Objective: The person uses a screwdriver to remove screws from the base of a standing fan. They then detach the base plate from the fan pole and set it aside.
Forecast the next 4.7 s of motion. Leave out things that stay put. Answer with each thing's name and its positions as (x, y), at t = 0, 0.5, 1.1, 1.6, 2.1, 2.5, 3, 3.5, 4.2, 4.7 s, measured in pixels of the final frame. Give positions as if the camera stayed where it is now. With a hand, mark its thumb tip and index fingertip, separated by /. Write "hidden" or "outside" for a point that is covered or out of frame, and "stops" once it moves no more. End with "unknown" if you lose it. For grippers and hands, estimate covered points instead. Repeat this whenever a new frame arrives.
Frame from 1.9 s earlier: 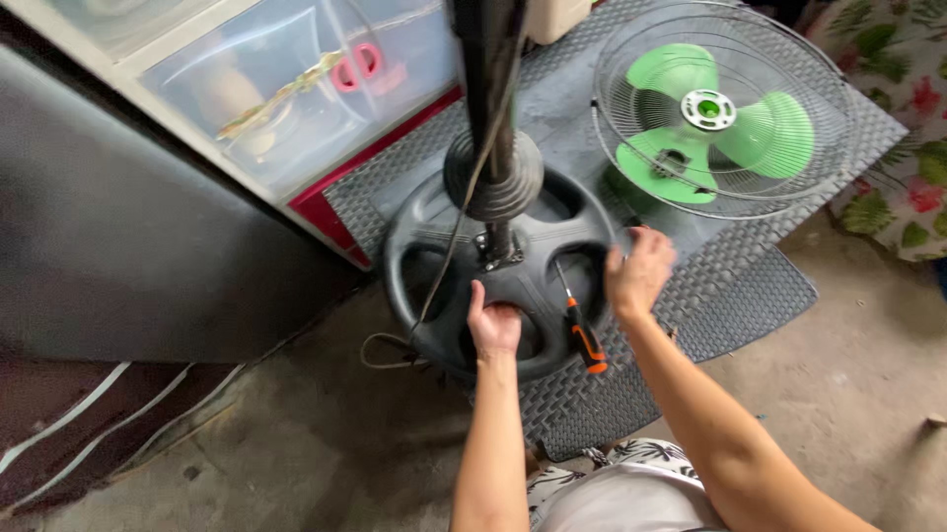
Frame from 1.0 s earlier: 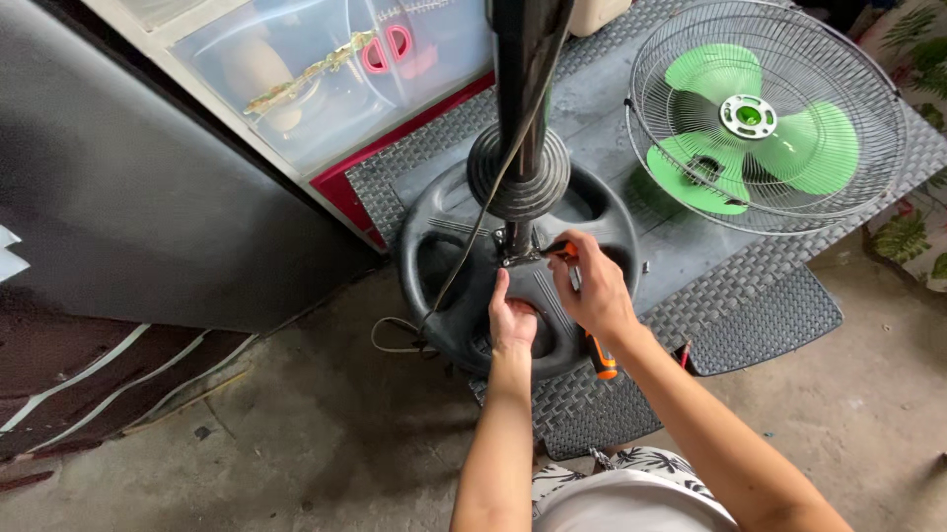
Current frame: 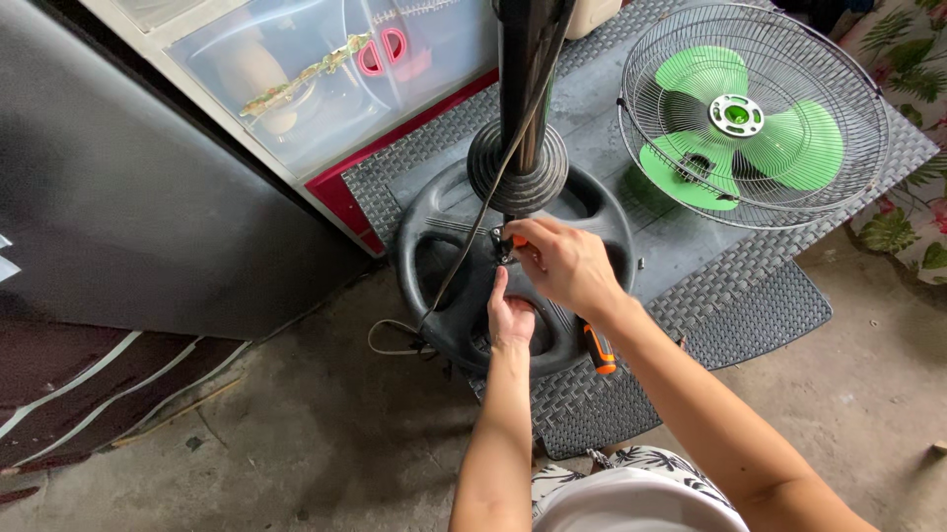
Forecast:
small orange and black screwdriver: (516, 241) (560, 238) (609, 286) (608, 297) (606, 307) stops
left hand: (498, 270)/(514, 259) (499, 271)/(510, 264) (497, 270)/(509, 263) (497, 270)/(513, 265) (477, 276)/(512, 261) (480, 276)/(503, 263) (480, 276)/(513, 256) (482, 278)/(513, 262) stops
right hand: (525, 255)/(512, 232) (560, 237)/(565, 232) (605, 297)/(612, 287) (557, 275)/(561, 266) (504, 260)/(509, 262) (501, 273)/(503, 244) (507, 272)/(508, 252) (509, 270)/(506, 253) (500, 269)/(515, 260) (494, 273)/(507, 259)

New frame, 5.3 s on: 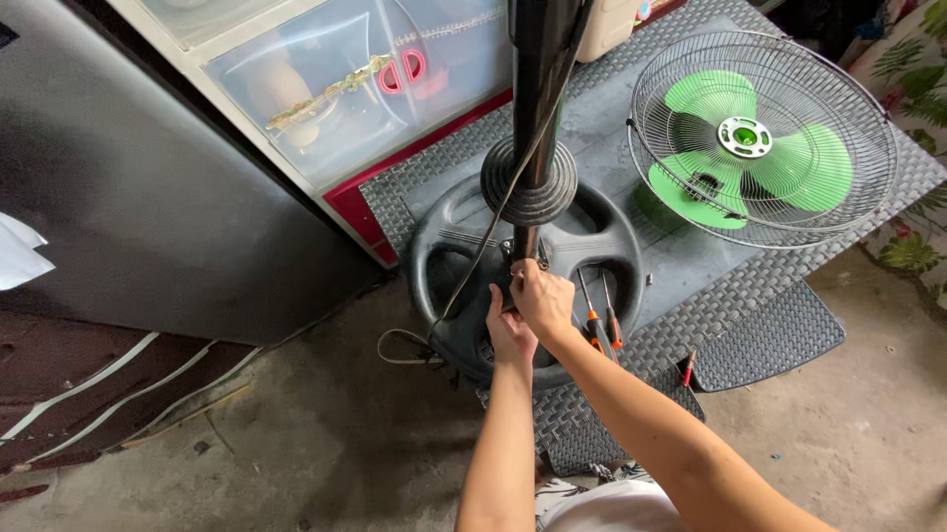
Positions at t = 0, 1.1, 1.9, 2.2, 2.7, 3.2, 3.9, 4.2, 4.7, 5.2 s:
left hand: (487, 286)/(517, 275) (495, 283)/(517, 286) (520, 261)/(509, 268) (520, 268)/(513, 264) (520, 262)/(509, 246) (522, 268)/(516, 265) (519, 260)/(514, 269) (517, 265)/(511, 275) (511, 264)/(508, 263) (523, 275)/(518, 269)
right hand: (514, 273)/(518, 268) (530, 270)/(527, 268) (544, 296)/(543, 272) (544, 294)/(543, 268) (536, 288)/(535, 265) (539, 291)/(539, 270) (536, 294)/(533, 262) (527, 278)/(531, 265) (524, 272)/(527, 266) (530, 278)/(523, 268)

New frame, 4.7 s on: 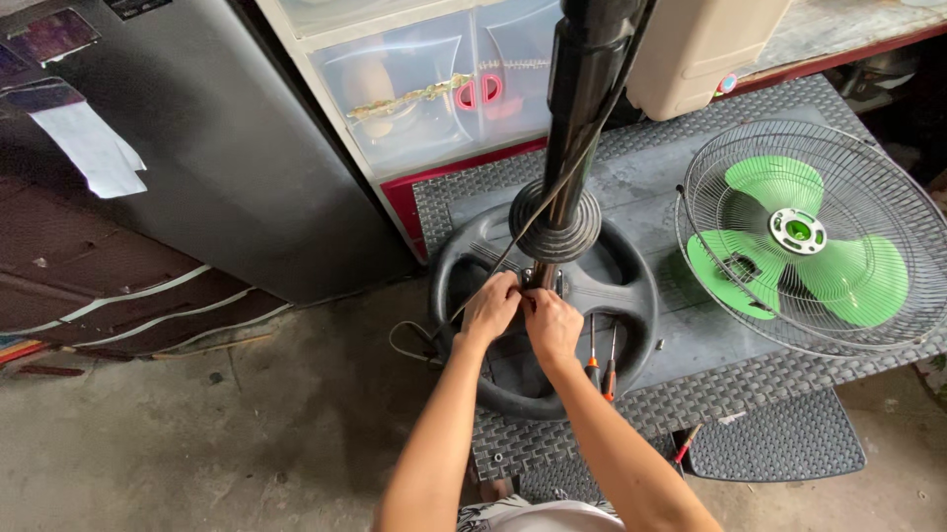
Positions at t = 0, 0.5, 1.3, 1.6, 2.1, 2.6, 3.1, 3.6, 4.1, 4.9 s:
black fan stand with round base: (543, 291) (541, 282) (541, 282) (541, 282) (541, 282) (541, 282) (541, 282) (541, 282) (541, 282) (570, 288)
large orange and black screwdriver: (593, 365) (593, 365) (593, 365) (593, 365) (593, 365) (593, 365) (593, 365) (593, 365) (614, 371) (689, 378)
ribbed black plastic collar: (555, 222) (555, 222) (555, 222) (555, 222) (555, 222) (555, 222) (555, 222) (555, 222) (555, 222) (579, 204)
small metal screw: hidden (514, 302) (515, 325) (504, 339) (527, 380) (609, 384) (669, 341) hidden hidden hidden
left hand: (515, 289)/(513, 287) (523, 302)/(520, 295) (507, 316)/(510, 318) (495, 333)/(499, 341) (517, 390)/(515, 376) (577, 428)/(559, 413) (624, 387)/(608, 375) (559, 353)/(554, 353) (609, 269)/(545, 269) (599, 143)/(577, 145)
right hand: (525, 299)/(529, 295) (527, 307)/(523, 296) (519, 337)/(517, 316) (506, 345)/(510, 339) (533, 387)/(540, 382) (609, 388)/(620, 389) (676, 342)/(678, 337) (593, 353)/(602, 316) (590, 353)/(590, 340) (668, 354)/(654, 354)

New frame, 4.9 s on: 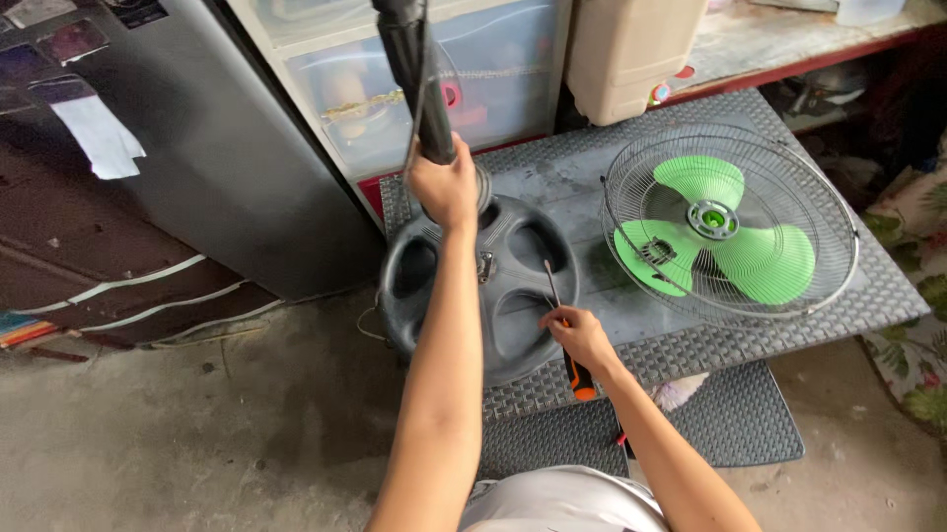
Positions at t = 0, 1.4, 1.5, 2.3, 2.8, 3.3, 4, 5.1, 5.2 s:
black fan stand with round base: (479, 269) (466, 273) (451, 284) stops
large orange and black screwdriver: (570, 347) (572, 318) (571, 318) (570, 311) (546, 301) (550, 317) (576, 337) (535, 316) (536, 309)
small orange and black screwdriver: (516, 341) (516, 341) (516, 341) (516, 341) hidden hidden (676, 301) (538, 335) (538, 335)
ribbed black plastic collar: (466, 189) (453, 201) (433, 213) stops
left hand: (453, 132)/(442, 135) (464, 183)/(425, 164) (459, 201)/(411, 181) (516, 372)/(518, 341) (507, 366)/(496, 335) (539, 315)/(537, 298) (560, 331)/(561, 318) (532, 318)/(527, 296) (508, 314)/(496, 290)
right hand: (553, 325)/(545, 327) (580, 326)/(571, 286) (575, 318)/(564, 282) (559, 342)/(582, 314) (548, 309)/(558, 294) (573, 309)/(565, 310) (666, 302)/(703, 289) (547, 332)/(542, 301) (545, 325)/(542, 295)

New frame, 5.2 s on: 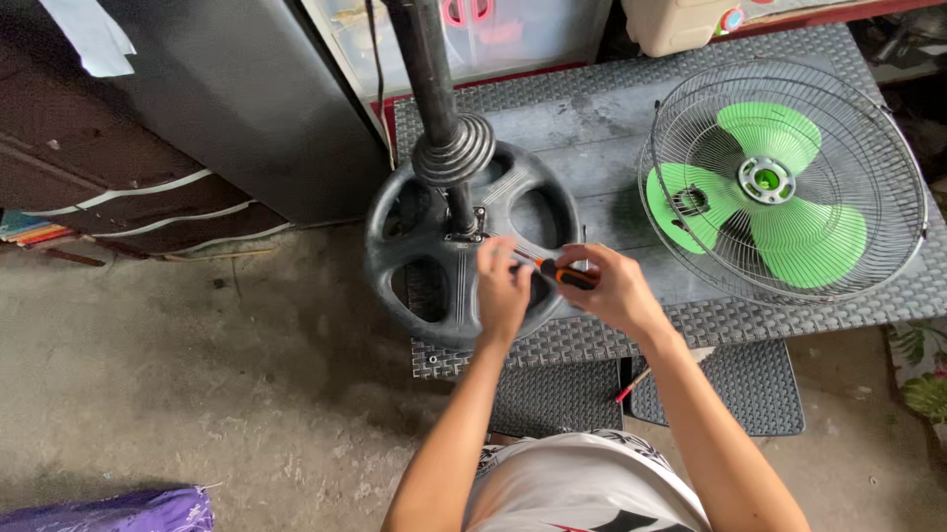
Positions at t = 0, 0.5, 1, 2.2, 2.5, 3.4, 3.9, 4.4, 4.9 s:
large orange and black screwdriver: (556, 270) (519, 226) (503, 219) (492, 208) (487, 205) (476, 196) (473, 197) (472, 200) (514, 259)
left hand: (525, 271)/(514, 243) (467, 257)/(452, 236) (461, 258)/(451, 236) (458, 259)/(451, 234) (461, 246)/(454, 234) (476, 226)/(474, 220) (478, 224)/(475, 217) (474, 228)/(470, 219) (478, 251)/(475, 234)
right hand: (564, 288)/(565, 256) (514, 227)/(542, 203) (493, 212)/(526, 192) (478, 198)/(511, 179) (467, 199)/(504, 186) (463, 215)/(475, 176) (469, 213)/(468, 187) (464, 224)/(466, 192) (524, 281)/(524, 260)

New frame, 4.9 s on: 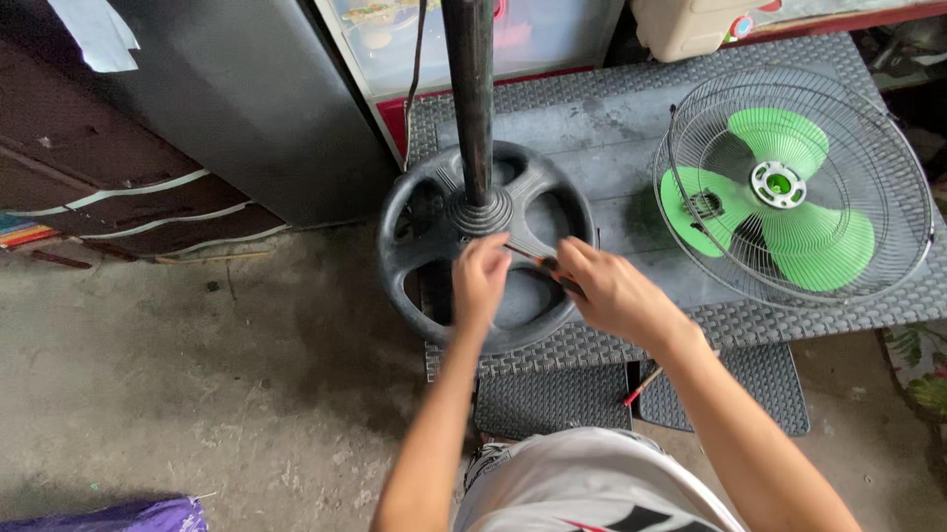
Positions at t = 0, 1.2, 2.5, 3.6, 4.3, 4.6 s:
large orange and black screwdriver: (553, 267) (538, 320) (613, 243) stops
small orange and black screwdriver: (598, 239) (598, 239) (594, 277) (488, 213) (478, 210) (479, 207)
ribbed black plastic collar: (481, 211) (481, 211) (478, 156) (457, 160) stops
left hand: (508, 259)/(505, 242) (506, 265)/(512, 265) (490, 188)/(484, 171) (496, 201)/(491, 186) (491, 232)/(490, 235) (493, 233)/(487, 236)
right hand: (569, 290)/(571, 269) (531, 312)/(548, 277) (591, 304)/(604, 281) (486, 224)/(495, 209) (473, 217)/(492, 210) (475, 213)/(482, 207)

